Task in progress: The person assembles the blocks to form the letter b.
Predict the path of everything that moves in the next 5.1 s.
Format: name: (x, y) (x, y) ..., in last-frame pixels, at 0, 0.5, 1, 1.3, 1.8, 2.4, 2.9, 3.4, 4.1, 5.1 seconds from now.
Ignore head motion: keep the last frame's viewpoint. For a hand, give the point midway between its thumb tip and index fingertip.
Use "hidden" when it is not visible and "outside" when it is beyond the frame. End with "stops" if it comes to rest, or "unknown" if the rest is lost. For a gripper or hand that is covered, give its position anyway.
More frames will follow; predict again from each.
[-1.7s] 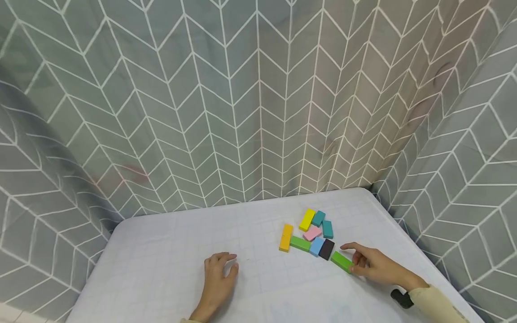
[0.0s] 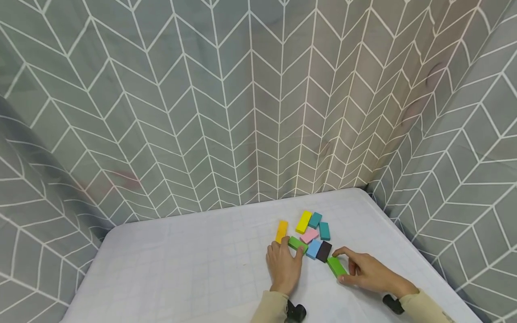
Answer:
green block: (337, 267) (336, 271) (334, 277) (331, 282) (319, 286) (302, 293) (282, 297) (267, 300) (257, 302) (257, 302)
green block: (297, 244) (299, 245) (298, 245) (297, 247) (287, 258) (272, 265) (262, 268) (255, 270) (253, 273) (251, 275)
left hand: (295, 245) (297, 244) (298, 246) (297, 248) (288, 260) (272, 267) (261, 271) (254, 274) (252, 278) (250, 280)
right hand: (335, 270) (335, 274) (335, 280) (332, 284) (320, 288) (302, 295) (283, 302) (266, 308) (256, 309) (254, 308)

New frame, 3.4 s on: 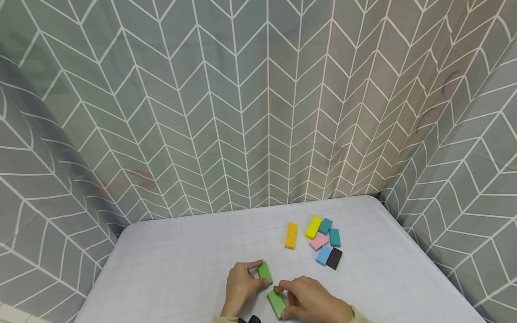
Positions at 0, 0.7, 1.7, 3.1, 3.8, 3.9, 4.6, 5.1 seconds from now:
green block: (276, 303) (266, 304) stops
left hand: (264, 276) (262, 280) (260, 283) (269, 293) (269, 298) (269, 298) (270, 301) (270, 302)
right hand: (276, 311) (265, 312) (263, 310) (264, 309) (273, 296) (282, 281) (292, 238) (288, 239)

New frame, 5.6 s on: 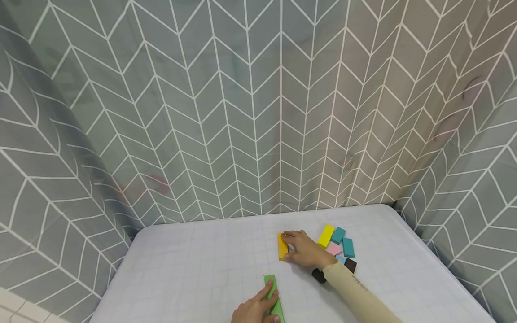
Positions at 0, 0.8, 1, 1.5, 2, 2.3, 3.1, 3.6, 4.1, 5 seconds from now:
orange block: (283, 247) (266, 260) stops
yellow block: (326, 236) (326, 236) (326, 236) (326, 236) (326, 236) (326, 236) (323, 235) (322, 235) (300, 229) (271, 230)
right hand: (282, 249) (265, 263) (264, 264) (264, 263) (265, 263) (266, 262) (318, 232) (319, 235) (297, 230) (269, 231)

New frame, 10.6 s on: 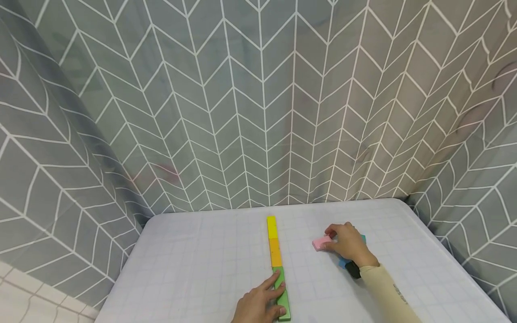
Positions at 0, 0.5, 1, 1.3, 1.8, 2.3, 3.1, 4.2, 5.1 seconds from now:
pink block: (322, 242) (306, 248) (296, 248) (293, 248) stops
teal block: (349, 232) (349, 232) (349, 232) (349, 232) (349, 232) (349, 232) (351, 234) (317, 249) (311, 250)
right hand: (324, 244) (307, 249) (303, 249) (298, 249) (296, 251) (301, 245) (351, 232) (320, 253) (316, 256)

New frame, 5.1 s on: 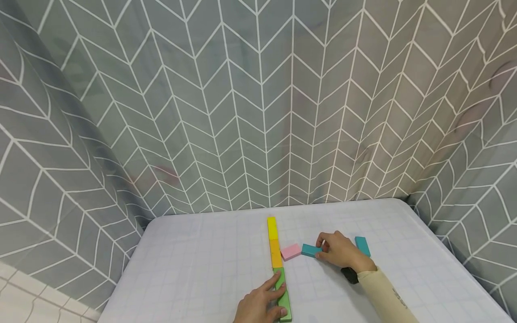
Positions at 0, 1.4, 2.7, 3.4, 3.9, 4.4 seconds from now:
light blue block: hidden (344, 259) (337, 263) (330, 265) stops
right hand: (316, 257) (345, 255) (332, 267) (326, 267) (325, 268) (353, 248)

